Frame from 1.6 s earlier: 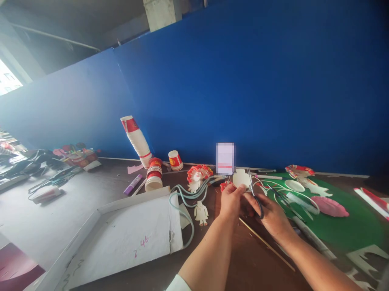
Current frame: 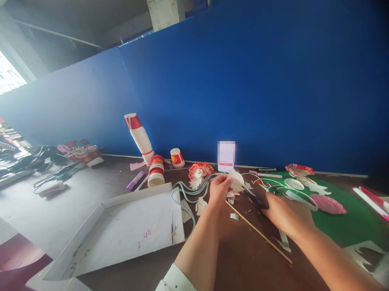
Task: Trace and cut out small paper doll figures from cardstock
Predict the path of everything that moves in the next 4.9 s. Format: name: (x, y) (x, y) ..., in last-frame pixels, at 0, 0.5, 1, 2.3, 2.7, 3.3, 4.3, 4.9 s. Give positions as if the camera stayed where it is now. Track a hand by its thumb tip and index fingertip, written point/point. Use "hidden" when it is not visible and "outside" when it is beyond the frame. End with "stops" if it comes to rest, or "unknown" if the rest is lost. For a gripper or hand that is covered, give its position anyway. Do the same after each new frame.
white cardstock doll cutout: (236, 180) (233, 184) (236, 201) (248, 237) (248, 240) (247, 242) (249, 246) (248, 246)
black-handled scissors: (255, 198) (257, 201) (262, 209) stops
white marker with green end: (283, 237) (283, 237) (283, 237) (291, 242) (300, 237) (305, 244) (275, 237) (268, 233)
left hand: (234, 178)/(232, 178) (236, 179)/(234, 178) (237, 199)/(234, 190) (252, 269)/(249, 255) (255, 270)/(252, 259) (258, 278)/(251, 258) (255, 281)/(253, 265) (259, 288)/(255, 268)
right hand: (264, 208)/(267, 207) (269, 211)/(266, 210) (291, 197)/(296, 203) (288, 234)/(277, 218) (285, 234)/(282, 222) (284, 237)/(275, 228) (252, 232)/(251, 230) (248, 229)/(248, 233)

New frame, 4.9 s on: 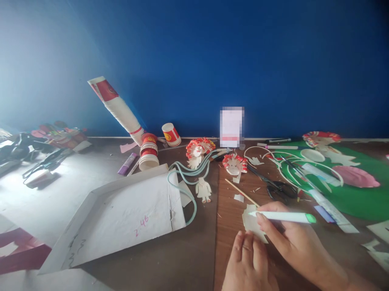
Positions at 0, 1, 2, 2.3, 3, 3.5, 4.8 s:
white marker with green end: (283, 217) (306, 219) (282, 221) (280, 222) (278, 221) (277, 221) (277, 224)
left hand: (265, 262)/(261, 243) (269, 262)/(261, 242) (277, 271)/(264, 241) (273, 269)/(264, 242) (278, 272)/(265, 244) stops
right hand: (260, 215)/(258, 217) (272, 214)/(272, 211) (260, 219)/(257, 219) (259, 221)/(256, 219) (258, 220)/(256, 218) (257, 220)/(255, 217) (256, 223)/(254, 223)

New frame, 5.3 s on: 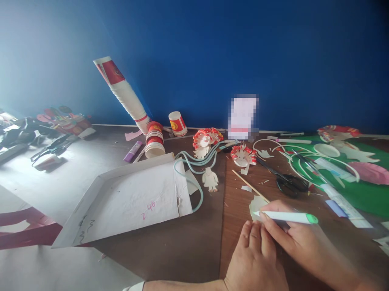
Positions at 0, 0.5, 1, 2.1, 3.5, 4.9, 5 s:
white marker with green end: (288, 217) (323, 213) (314, 209) (299, 205) (303, 203) (297, 202) (297, 202)
left hand: (281, 261)/(272, 232) (280, 255)/(268, 231) (278, 253)/(269, 231) (286, 263)/(271, 234) stops
right hand: (264, 216)/(263, 218) (282, 205)/(279, 202) (282, 206)/(280, 208) (275, 204)/(276, 209) (277, 203)/(277, 207) (277, 204)/(280, 211) (277, 204)/(280, 212)

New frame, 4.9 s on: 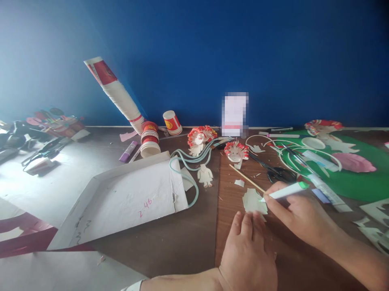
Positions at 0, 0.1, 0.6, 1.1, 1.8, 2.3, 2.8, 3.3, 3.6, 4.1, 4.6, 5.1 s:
white cardstock doll cutout: (255, 203) (255, 203) (255, 202) (255, 203) (259, 206) (257, 205) (259, 205) (258, 200) (253, 191) (249, 185) (250, 154) (237, 150)
black-handled scissors: (275, 172) (275, 172) (275, 172) (275, 172) (275, 172) (275, 172) (275, 172) (275, 172) (275, 172) (277, 172) (275, 164) (273, 154)
white marker with green end: (284, 192) (285, 192) (285, 192) (295, 193) (302, 190) (319, 200) (304, 194) (288, 187) (274, 186) stops
left hand: (276, 248)/(264, 222) (276, 248)/(263, 220) (276, 249)/(264, 221) (275, 249)/(263, 222) (259, 220)/(258, 222) (244, 199)/(239, 197) (251, 208)/(250, 200) (246, 194)/(244, 197) (247, 186)/(242, 180) (248, 179)/(241, 180) (256, 146)/(243, 149) (243, 143)/(237, 144)
right hand: (267, 194)/(270, 202) (267, 195)/(271, 202) (268, 196)/(272, 206) (272, 195)/(274, 204) (285, 184)/(279, 170) (290, 188)/(283, 176) (288, 185)/(280, 170) (302, 184)/(275, 169) (295, 168)/(284, 159) (289, 180)/(279, 173) unknown

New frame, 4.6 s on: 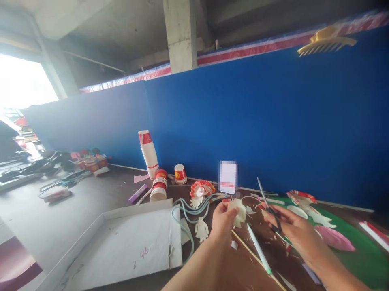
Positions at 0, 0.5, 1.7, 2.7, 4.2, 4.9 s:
white cardstock doll cutout: (238, 213) (229, 207) (231, 209) stops
black-handled scissors: (258, 226) (253, 215) (251, 222) (253, 222) (255, 218) hidden
left hand: (240, 206)/(233, 208) (233, 202)/(229, 203) (235, 205)/(231, 203) (234, 206)/(233, 204) (231, 203)/(227, 203) (231, 204)/(226, 205)

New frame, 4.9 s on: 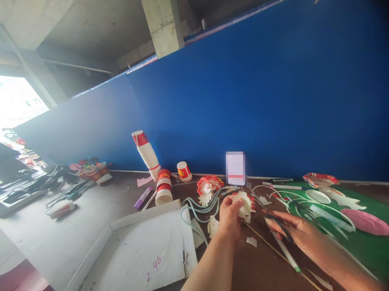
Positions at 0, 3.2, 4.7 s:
white cardstock doll cutout: (243, 206) (245, 211) (253, 216)
black-handled scissors: hidden (274, 221) (277, 211)
left hand: (244, 199)/(238, 199) (244, 199)/(240, 197) (249, 205)/(244, 203)

